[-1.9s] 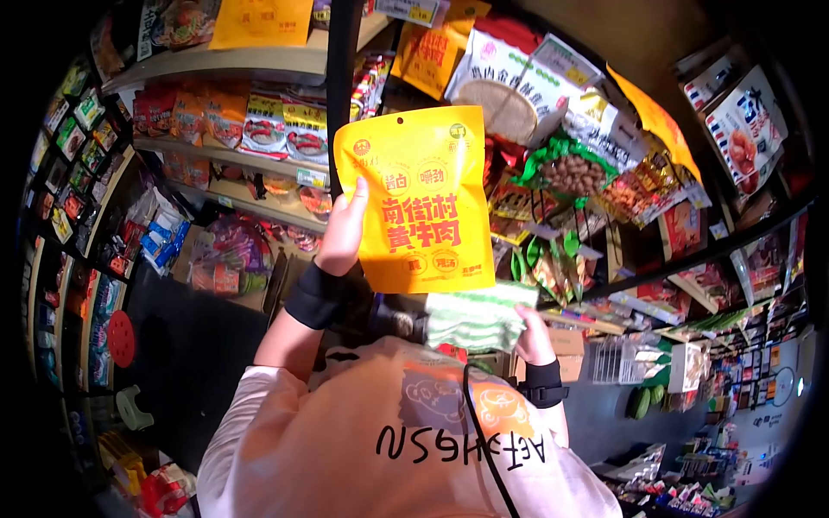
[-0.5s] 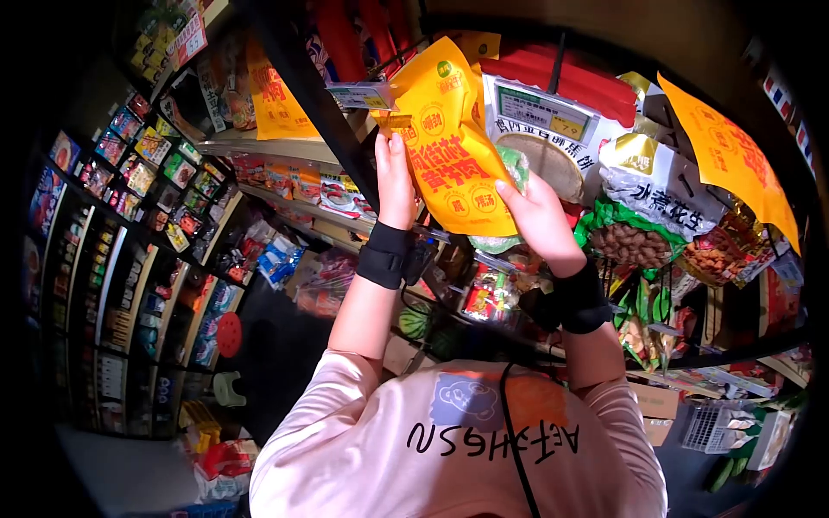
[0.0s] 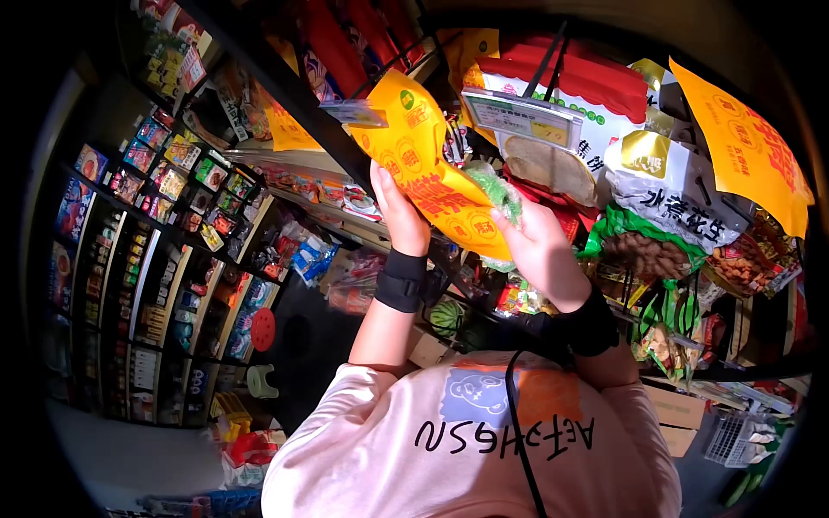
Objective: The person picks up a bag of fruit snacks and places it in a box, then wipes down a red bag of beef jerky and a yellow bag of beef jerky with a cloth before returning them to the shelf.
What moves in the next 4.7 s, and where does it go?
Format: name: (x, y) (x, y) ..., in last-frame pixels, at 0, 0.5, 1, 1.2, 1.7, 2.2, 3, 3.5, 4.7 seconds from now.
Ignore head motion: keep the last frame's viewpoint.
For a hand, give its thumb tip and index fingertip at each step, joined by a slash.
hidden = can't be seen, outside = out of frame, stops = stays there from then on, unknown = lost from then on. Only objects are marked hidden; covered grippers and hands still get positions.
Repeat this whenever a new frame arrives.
yellow beef jerky bag: (427, 168) (420, 156) (453, 131) (463, 101) (464, 77) (483, 109) stops
yellow beef jerky bag: (288, 119) (288, 119) (288, 119) (288, 119) (288, 119) (288, 119) (313, 85) (255, 105) (429, 316)
green and white striped cloth: (496, 201) (499, 189) (497, 225) (500, 204) (511, 203) (502, 234) (508, 311) hidden (403, 348)
left hand: (379, 171)/(386, 146) (379, 158)/(390, 138) (479, 144)/(433, 100) (490, 137)/(462, 84) (499, 101)/(482, 57) (476, 161)/(467, 129) (276, 93)/(277, 97) (215, 130)/(218, 134) (358, 344)/(360, 346)
right hand: (496, 215)/(489, 187) (495, 193)/(486, 169) (500, 163)/(492, 151) (496, 154)/(499, 138) (531, 185)/(517, 177) (534, 220)/(519, 215) (549, 294)/(526, 282) unknown

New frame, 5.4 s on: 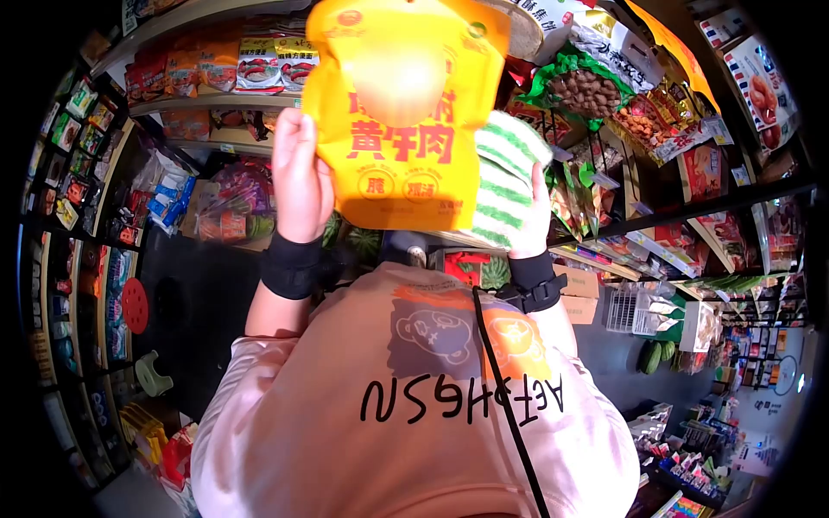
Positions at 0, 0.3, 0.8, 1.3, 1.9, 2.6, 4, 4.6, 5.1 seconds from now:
yellow beef jerky bag: (404, 114) (448, 153) (440, 161) (445, 173) (412, 127) (474, 69) outside outside outside
green and white striped cloth: (505, 179) (499, 205) (525, 178) (545, 154) (484, 176) hidden hidden hidden hidden
left hand: (304, 119)/(313, 123) (391, 135)/(391, 136) (404, 147)/(412, 141) (410, 157)/(412, 154) (365, 114)/(374, 115) (416, 39)/(419, 29) outside outside outside
right hand: (542, 168)/(501, 152) (472, 189)/(460, 169) (494, 182)/(483, 169) (583, 154)/(545, 130) (447, 200)/(437, 181) (505, 98)/(488, 89) outside outside outside

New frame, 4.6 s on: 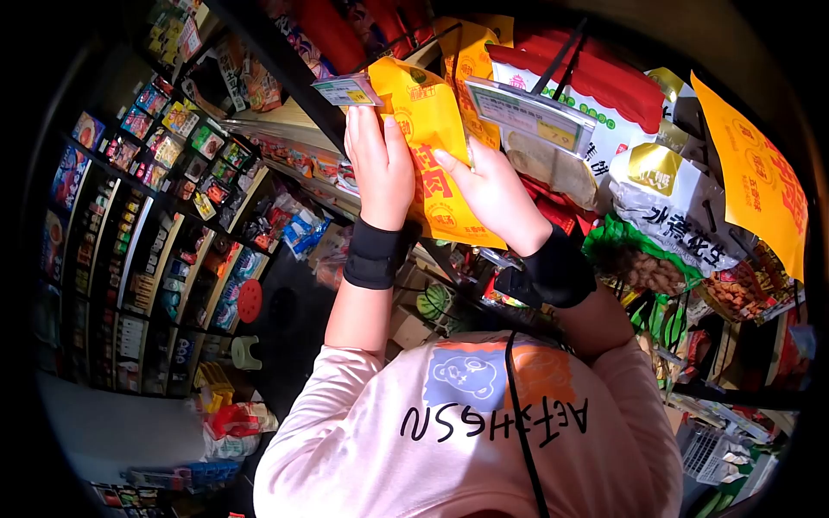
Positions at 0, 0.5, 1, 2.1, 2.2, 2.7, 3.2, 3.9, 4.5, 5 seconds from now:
yellow beef jerky bag: (427, 149) (460, 93) (457, 63) (458, 102) stops
yellow beef jerky bag: (758, 175) (758, 175) (758, 175) (758, 175) (758, 175) (758, 175) (789, 217) (752, 415) (575, 445) (563, 472)
green and white striped cloth: hidden hidden (506, 191) (519, 417) (515, 435) (560, 481) (620, 450) (634, 449) (599, 487) (627, 429)
left hand: (393, 123)/(371, 98) (477, 122)/(448, 74) (490, 115)/(456, 78) outside outside unknown
right hand: (437, 156)/(445, 155) (483, 113)/(479, 107) (505, 185)/(496, 172) (551, 427)/(552, 397) (544, 448)/(545, 417) (583, 477)/(580, 454) (661, 465)/(663, 441) (656, 452)/(652, 433) (552, 502)/(536, 501) (613, 445)/(602, 418)

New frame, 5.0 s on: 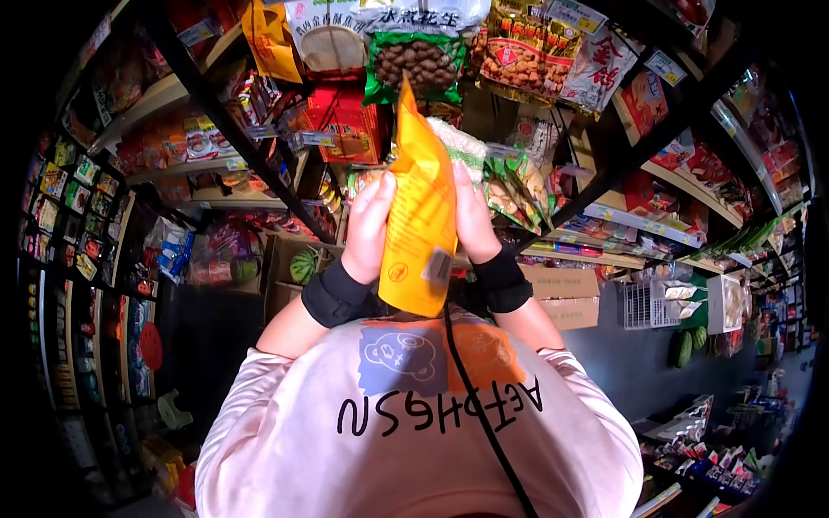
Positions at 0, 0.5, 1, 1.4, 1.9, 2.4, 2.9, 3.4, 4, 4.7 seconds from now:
yellow beef jerky bag: (421, 207) (381, 182) (409, 173) (450, 180) (445, 184) (409, 193) (315, 195) (276, 166) (280, 90) (223, 56)
green and white striped cloth: (460, 153) (427, 174) (458, 219) (485, 218) (523, 217) (504, 174) (367, 219) (322, 216) (288, 162) (248, 120)
left hand: (385, 173)/(421, 176) (333, 142)/(368, 133) (366, 156)/(393, 149) (393, 165)/(407, 165) (368, 169)/(372, 169) (345, 188)/(342, 190) (289, 144)/(305, 143) (251, 133)/(264, 132) (171, 62)/(186, 41) (158, 51)/(181, 25)
right hand: (456, 169)/(434, 162) (422, 218)/(416, 176) (471, 192)/(439, 187) (478, 206)/(467, 188) (512, 207)/(485, 191) (526, 173)/(497, 157) (371, 203)/(358, 210) (310, 173)/(308, 156) (299, 103)/(308, 89) (253, 72)/(262, 65)

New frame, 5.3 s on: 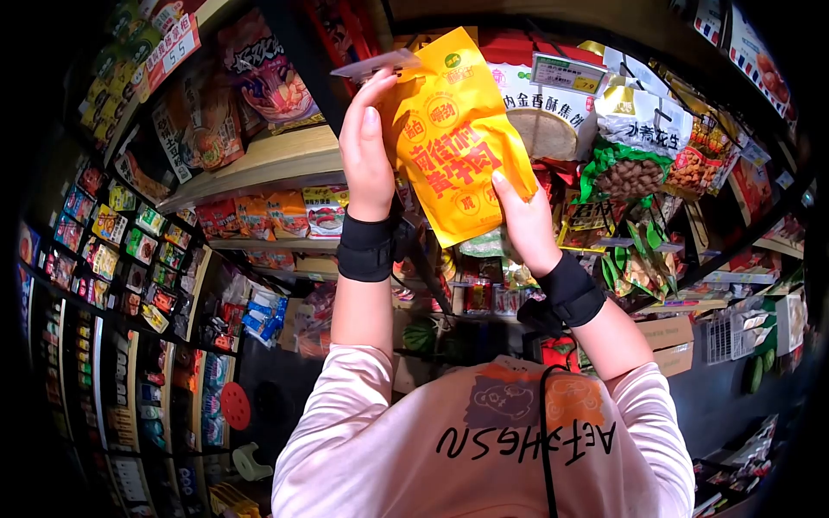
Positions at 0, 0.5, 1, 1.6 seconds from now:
yellow beef jerky bag: (453, 140) (450, 128) (459, 111) (453, 114)
green and white striped cloth: (484, 242) (476, 226) (486, 218) (531, 190)
left hand: (370, 109)/(392, 82) (419, 136)/(427, 125) (473, 150)/(462, 108) (541, 222)/(539, 198)
right hand: (496, 178)/(492, 164) (486, 151)/(481, 142) (503, 192)/(493, 181) (532, 190)/(529, 185)

